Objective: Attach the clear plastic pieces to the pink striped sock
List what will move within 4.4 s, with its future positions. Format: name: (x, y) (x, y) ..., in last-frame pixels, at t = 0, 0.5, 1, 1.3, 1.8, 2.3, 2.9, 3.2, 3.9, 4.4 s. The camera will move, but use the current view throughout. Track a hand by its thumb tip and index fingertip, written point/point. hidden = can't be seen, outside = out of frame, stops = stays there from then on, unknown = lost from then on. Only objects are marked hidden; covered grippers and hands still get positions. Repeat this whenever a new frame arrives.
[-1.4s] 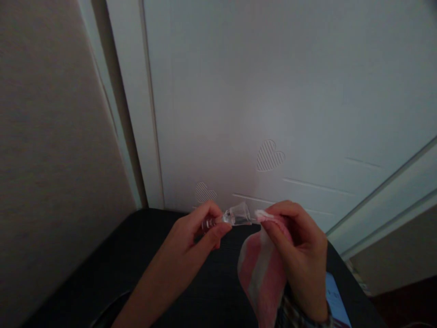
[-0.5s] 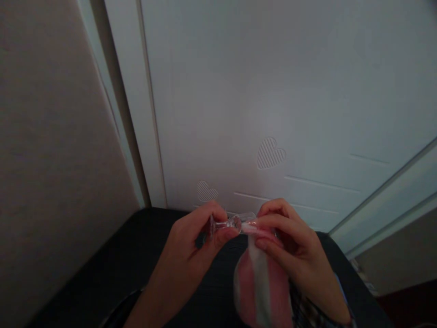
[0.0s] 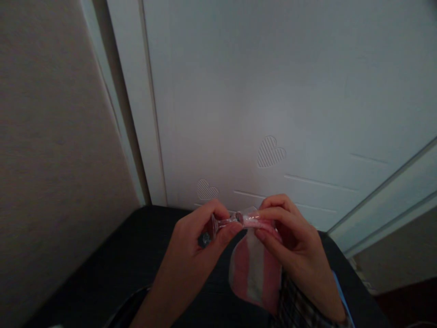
small clear stemmed glass: (237, 220) (235, 220) (238, 219) (236, 221) (234, 219) (238, 223) (235, 223) (231, 225) (246, 232) (244, 233)
left hand: (238, 220)/(230, 232) (234, 214)/(228, 232) (240, 226)/(236, 210) (238, 225)/(233, 225) (241, 223)/(235, 218) (241, 229)/(238, 223) (242, 229)/(237, 225) (239, 230)/(234, 229) (249, 240)/(251, 228) (243, 237)/(246, 228)
right hand: (257, 228)/(251, 221) (252, 234)/(247, 222) (257, 227)/(249, 219) (253, 234)/(248, 221) (254, 229)/(247, 221) (256, 229)/(251, 221) (267, 226)/(251, 225) (278, 221)/(264, 218) (275, 221)/(260, 220) (267, 220)/(252, 223)

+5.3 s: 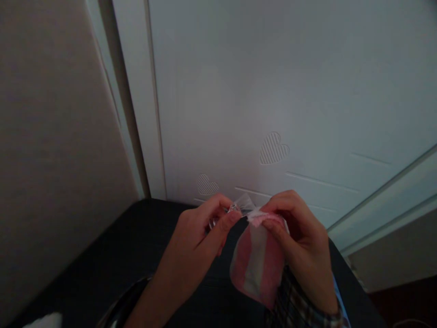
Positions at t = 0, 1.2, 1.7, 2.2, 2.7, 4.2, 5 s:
small clear stemmed glass: (234, 210) (241, 214) (239, 217) (245, 228) (245, 231) (238, 228) (243, 247)
pink and white striped sock: (258, 259) (253, 265) (256, 263) (255, 266) (252, 266) (259, 267) (253, 274)
left hand: (240, 212)/(237, 225) (247, 221)/(245, 220) (248, 220)/(241, 223) (250, 226)/(242, 246) (249, 237)/(245, 241) (238, 233)/(244, 224) (245, 263)/(245, 239)
right hand: (264, 217)/(264, 219) (263, 212)/(260, 218) (252, 220)/(255, 209) (261, 220)/(266, 217) (265, 221)/(256, 220) (264, 224)/(256, 227) (270, 226)/(256, 233)

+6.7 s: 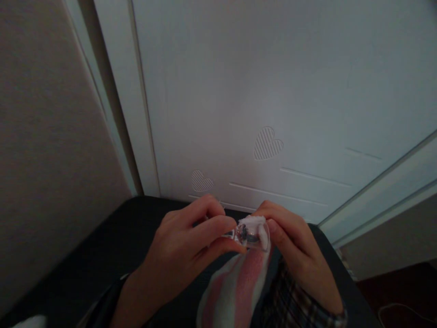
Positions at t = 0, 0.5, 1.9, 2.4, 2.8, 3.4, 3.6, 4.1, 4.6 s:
small clear stemmed glass: (240, 234) (238, 228) (236, 208) (235, 206) (235, 206) (234, 209) (235, 209) (243, 230) (244, 230)
pink and white striped sock: (239, 281) (238, 277) (240, 261) (241, 261) (240, 259) (240, 257) (251, 246) (247, 264) (246, 275)
left hand: (243, 242)/(235, 232) (242, 233)/(231, 230) (226, 209)/(227, 233) (232, 214)/(230, 223) (234, 215)/(228, 219) (233, 218)/(225, 222) (236, 219)/(226, 224) (247, 243)/(233, 238) (245, 240)/(232, 234)
right hand: (263, 223)/(245, 231) (267, 221)/(249, 224) (256, 217)/(247, 213) (257, 217)/(248, 213) (256, 219)/(247, 213) (256, 216)/(251, 213) (265, 208)/(267, 198) (270, 215)/(257, 220) (267, 214)/(254, 219)

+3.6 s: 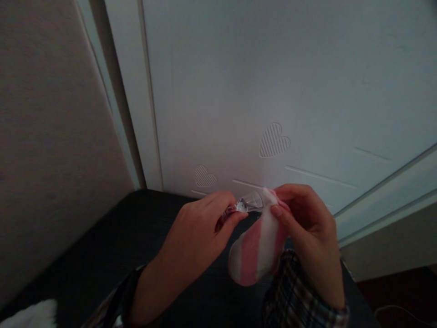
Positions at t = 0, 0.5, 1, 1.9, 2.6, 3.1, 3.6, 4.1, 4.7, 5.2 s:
small clear stemmed glass: (241, 206) (250, 228) (252, 228) (247, 213) (240, 205) (238, 211) (253, 234) (238, 208) (242, 215) (251, 230)
pink and white striped sock: (258, 244) (255, 263) (254, 274) (245, 269) (253, 258) (261, 248) (255, 276) (234, 269) (268, 244) (264, 260)
left hand: (242, 215)/(232, 221) (254, 241)/(239, 235) (253, 237)/(239, 231) (253, 223)/(234, 228) (242, 213)/(229, 219) (245, 220)/(226, 228) (256, 247)/(240, 242) (244, 213)/(225, 227) (243, 223)/(235, 224) (251, 240)/(239, 230)
right hand: (274, 205)/(276, 195) (279, 213)/(266, 217) (276, 212)/(263, 217) (273, 206)/(258, 204) (265, 209)/(254, 215) (281, 206)/(279, 204) (277, 212)/(266, 221) (263, 216)/(254, 204) (275, 210)/(261, 208) (277, 214)/(262, 220)

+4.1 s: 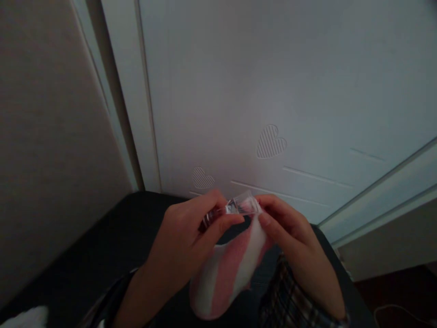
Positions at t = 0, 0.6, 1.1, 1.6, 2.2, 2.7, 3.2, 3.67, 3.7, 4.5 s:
small clear stemmed glass: (234, 208) (239, 214) (247, 229) (240, 211) (234, 207) (247, 224) (243, 222) (241, 217) (240, 217) (229, 204)
pink and white striped sock: (229, 266) (263, 242) (258, 257) (244, 252) (249, 247) (250, 241) (256, 233) (256, 234) (255, 234) (258, 247)
left hand: (239, 213)/(221, 226) (239, 223)/(231, 223) (247, 238)/(235, 229) (246, 219)/(233, 223) (242, 215)/(225, 222) (253, 234)/(234, 239) (244, 231)/(236, 234) (244, 225)/(231, 232) (243, 224)/(230, 231) (236, 212)/(227, 220)
right hand: (258, 215)/(249, 203) (270, 209)/(256, 207) (271, 213)/(256, 218) (257, 215)/(251, 214) (266, 213)/(272, 206) (268, 205)/(269, 200) (264, 209)/(256, 206) (262, 209)/(253, 201) (262, 209)/(254, 201) (262, 215)/(257, 214)

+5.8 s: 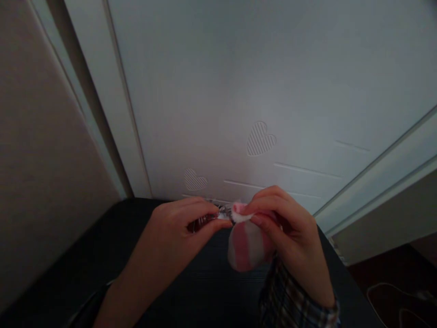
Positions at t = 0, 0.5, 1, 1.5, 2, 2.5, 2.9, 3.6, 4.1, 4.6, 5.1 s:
small clear stemmed glass: (221, 213) (217, 210) (226, 216) (230, 221) (223, 214) (227, 219) (223, 212) (215, 223) (220, 226) (219, 234) (229, 230)
pink and white striped sock: (249, 241) (244, 245) (251, 231) (248, 237) (258, 257) (252, 242) (256, 247) (242, 258) (262, 261) (250, 280) (248, 281)
left hand: (228, 224)/(217, 228) (224, 214)/(215, 221) (232, 224)/(219, 233) (235, 231)/(227, 233) (230, 220)/(221, 223) (232, 228)/(225, 223) (225, 223)/(220, 221) (224, 232)/(212, 230) (228, 236)/(217, 231) (233, 246)/(223, 234) (236, 243)/(228, 235)
right hand: (253, 214)/(242, 216) (249, 216)/(242, 220) (270, 202)/(262, 198) (257, 211)/(245, 206) (258, 210)/(247, 211) (256, 204)/(249, 200) (253, 214)/(242, 213) (270, 209)/(266, 212) (284, 214)/(279, 212) (258, 242)/(252, 252) (259, 238)/(254, 240)

